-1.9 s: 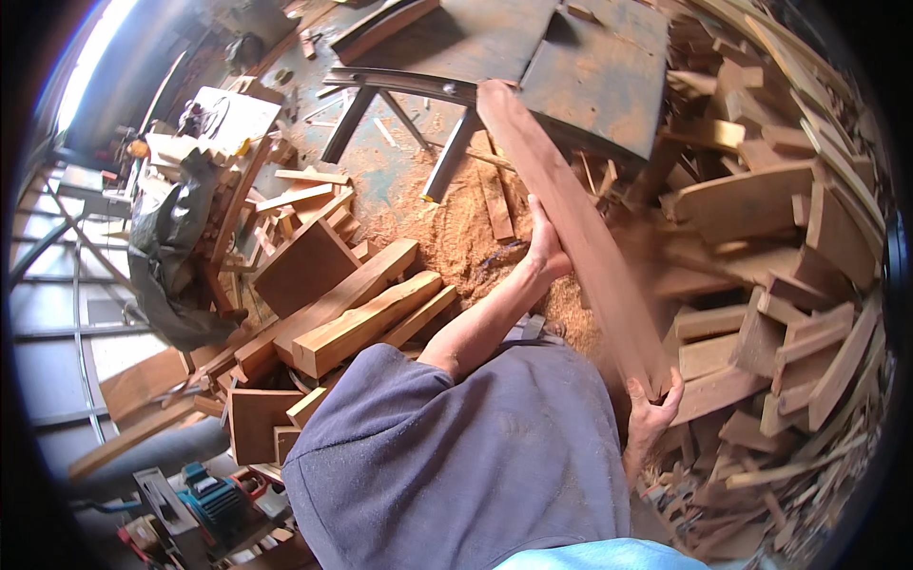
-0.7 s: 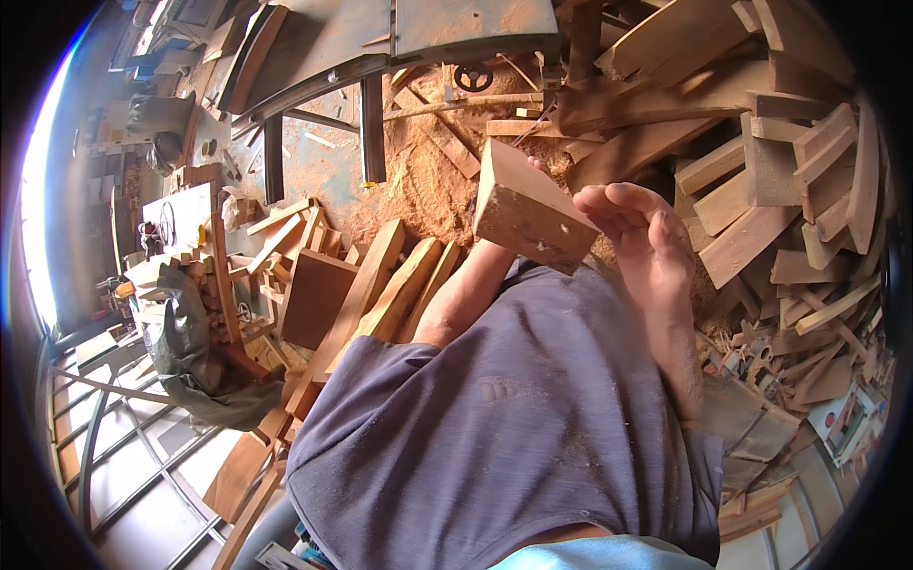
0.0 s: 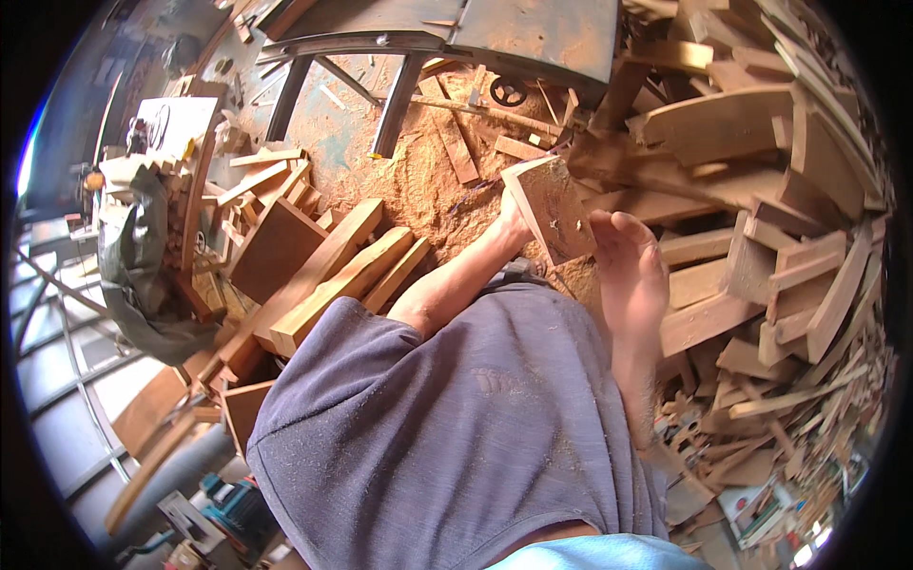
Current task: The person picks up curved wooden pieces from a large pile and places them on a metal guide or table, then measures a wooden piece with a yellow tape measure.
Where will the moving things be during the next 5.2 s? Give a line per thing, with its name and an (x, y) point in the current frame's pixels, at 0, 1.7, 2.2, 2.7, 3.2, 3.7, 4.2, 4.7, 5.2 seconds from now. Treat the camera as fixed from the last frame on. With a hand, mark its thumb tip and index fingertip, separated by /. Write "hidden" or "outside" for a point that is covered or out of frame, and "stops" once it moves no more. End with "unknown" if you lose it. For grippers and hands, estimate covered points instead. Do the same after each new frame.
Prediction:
wide reddish wooden plank: (549, 209) (572, 238) (576, 230) (599, 202) (596, 146) (593, 90) (631, 163) (704, 336) (727, 361)
left hand: (530, 173)/(549, 169) (532, 207)/(547, 210) (557, 202)/(537, 195) (600, 202)/(586, 186) (590, 156)/(588, 155) (548, 101)/(556, 116) (613, 126)/(607, 143) (650, 333)/(645, 329) (661, 240)/(659, 230)
right hand: (658, 253)/(618, 215) (648, 275)/(625, 256) (648, 326)/(661, 307) (642, 346)/(650, 331) (601, 300)/(605, 296) (569, 176)/(571, 190) (585, 276)/(609, 284) (608, 352)/(629, 371) (710, 347)/(709, 366)

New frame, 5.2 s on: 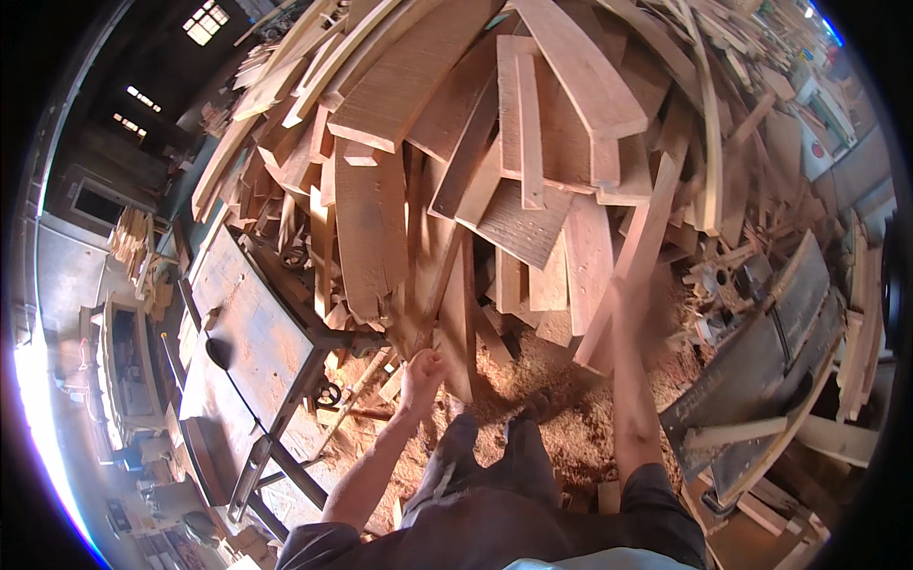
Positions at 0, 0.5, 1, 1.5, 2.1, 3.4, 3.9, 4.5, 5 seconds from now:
wide reddish wooden plank: (631, 264) (594, 265) stops
long brown wooden beam: (464, 150) (464, 150) (455, 139) (361, 143) (388, 314) (399, 359) (286, 483) (281, 463) (272, 437)
left hand: (447, 366)/(442, 358) (453, 210)/(420, 190) (459, 202)/(438, 193) (318, 239)/(303, 201) (367, 465)/(351, 450) (402, 448)/(373, 411) (309, 466)/(316, 454) (264, 463)/(280, 453) (273, 463)/(288, 457)
right hand: (611, 280)/(639, 276) (565, 313)/(584, 292) (550, 394)/(558, 400) (545, 299)/(554, 289) (412, 263)/(422, 262) (405, 414)/(400, 377) (390, 443)/(377, 421) (327, 411)/(338, 401) (302, 386)/(318, 379)

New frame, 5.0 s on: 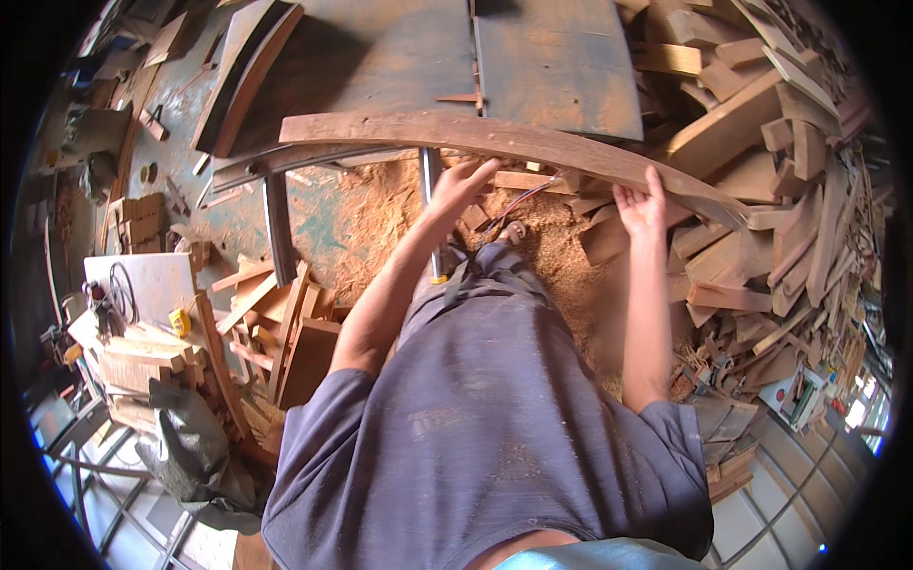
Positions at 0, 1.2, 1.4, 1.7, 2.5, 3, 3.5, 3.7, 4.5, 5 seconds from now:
long brown wooden beam: (521, 141) (486, 111) (489, 102) (507, 94) (464, 163) (458, 161) (469, 98) (477, 99) (492, 114) (463, 120)
left hand: (491, 168)/(489, 170) (382, 131)/(370, 100) (382, 118)/(370, 100) (379, 102)/(372, 93) (402, 202)/(382, 180) (406, 200)/(383, 186) (389, 115)/(378, 89) (388, 136)/(380, 90) (393, 151)/(383, 111) (400, 141)/(385, 110)
right hand: (651, 169)/(639, 168) (616, 113)/(611, 126) (616, 144)/(607, 152) (562, 226)/(559, 230) (459, 104)/(460, 98) (499, 92)/(496, 88) (604, 154)/(612, 135) (589, 139)/(597, 111) (585, 122)/(577, 108) (596, 128)/(583, 102)

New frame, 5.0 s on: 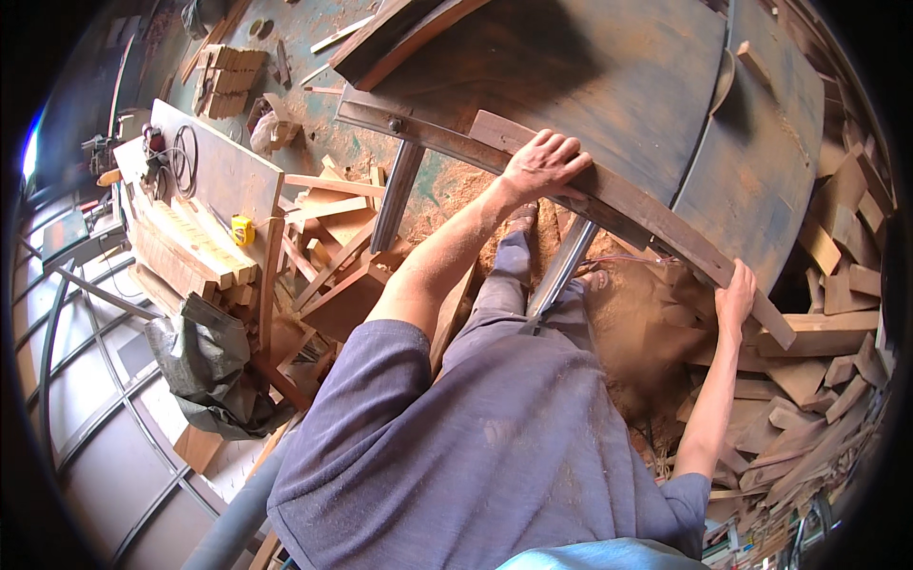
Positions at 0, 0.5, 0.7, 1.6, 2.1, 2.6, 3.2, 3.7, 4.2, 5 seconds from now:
long brown wooden beam: (642, 209) (630, 215) (628, 216) (616, 206) (643, 211) (673, 184) (685, 160) (698, 115) (649, 27) (600, 101)
sawn brown wooden beam piece: hidden hidden hidden hidden hidden hidden hidden hidden (770, 159) (736, 293)
sliding metal saw table: (585, 78) (585, 78) (585, 78) (585, 78) (574, 80) (595, 44) (605, 25) outside outside (610, 10)
left hand: (579, 198)/(584, 158) (578, 185)/(587, 165) (580, 187)/(588, 163) (569, 196)/(568, 157) (567, 185)/(561, 142) (576, 145)/(571, 103) (583, 117)/(570, 76) (605, 73)/(589, 34) (620, 27)/outside (573, 104)/(570, 58)
right hand: (731, 287)/(738, 259) (734, 298)/(745, 271) (737, 300)/(747, 274) (730, 292)/(737, 265) (724, 286)/(739, 256) (752, 266)/(761, 243) (755, 240)/(766, 219) (769, 201)/(780, 181) (781, 174)/(790, 155) (748, 308)/(743, 309)

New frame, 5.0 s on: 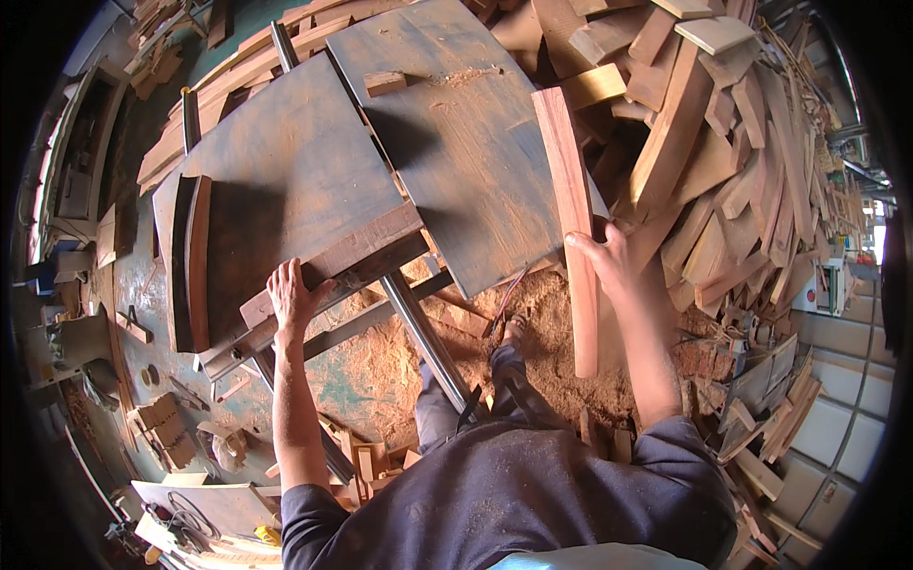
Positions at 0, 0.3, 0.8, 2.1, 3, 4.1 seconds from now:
long brown wooden beam: (340, 259) (348, 281) (481, 270) (432, 316) (385, 262) (404, 284)
sawn brown wooden beam piece: (573, 221) (601, 246) (638, 296) (539, 200) stops
sliding metal saw table: (285, 185) (287, 194) (294, 226) stops
left hand: (329, 284)/(295, 260) (338, 307)/(308, 285) (471, 292)/(456, 298) (336, 328)/(355, 301) (376, 320)/(367, 315) (362, 314)/(349, 294)
right hand: (573, 237)/(583, 231) (611, 256)/(613, 247) (681, 288)/(633, 287) (574, 287)/(597, 265) (519, 208)/(515, 207) (520, 189)/(543, 208)

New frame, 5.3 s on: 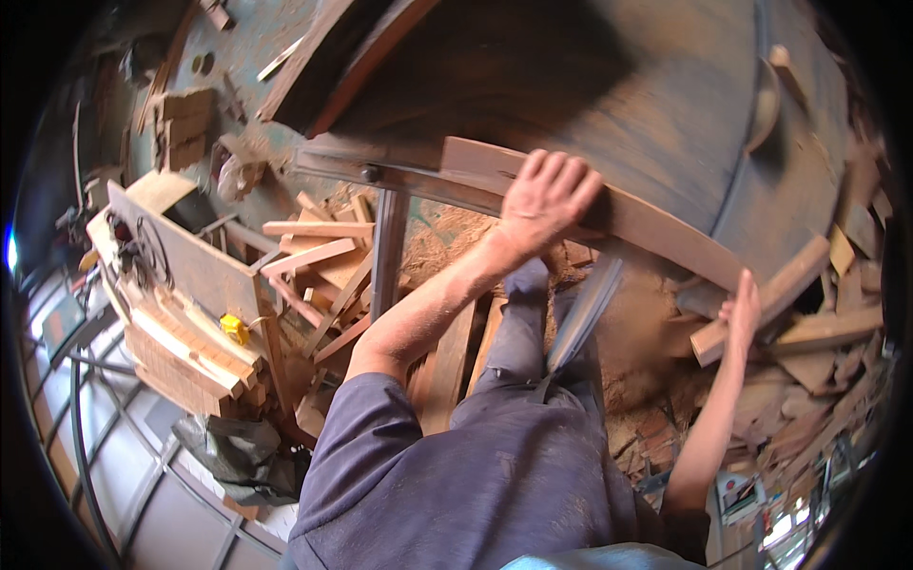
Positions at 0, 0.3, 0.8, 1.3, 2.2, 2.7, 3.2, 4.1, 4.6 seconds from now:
long brown wooden beam: (611, 209) (626, 206) (654, 135) (666, 32) (606, 144) (653, 222) (670, 348) (432, 56) outside
sawn brown wooden beam piece: (770, 299) (770, 299) (770, 299) (770, 299) (765, 278) (759, 347) (709, 372) (486, 70) outside
sliding metal saw table: (571, 78) (623, 84) (636, 9) outside outside (608, 42) (588, 34) stops
left hand: (586, 223)/(586, 176) (587, 215)/(585, 165) (594, 128)/(594, 82) (622, 28)/outside (579, 163)/(576, 104) (636, 246)/(620, 190) (671, 388)/(676, 341) (466, 88)/(447, 44) outside
right hand: (747, 268)/(743, 274) (618, 269)/(621, 250) (607, 179)/(621, 135) (645, 74)/(652, 33) (698, 307)/(727, 323) (704, 396)/(706, 370) (651, 459)/(668, 413) (591, 376)/(616, 354) (589, 414)/(593, 412)

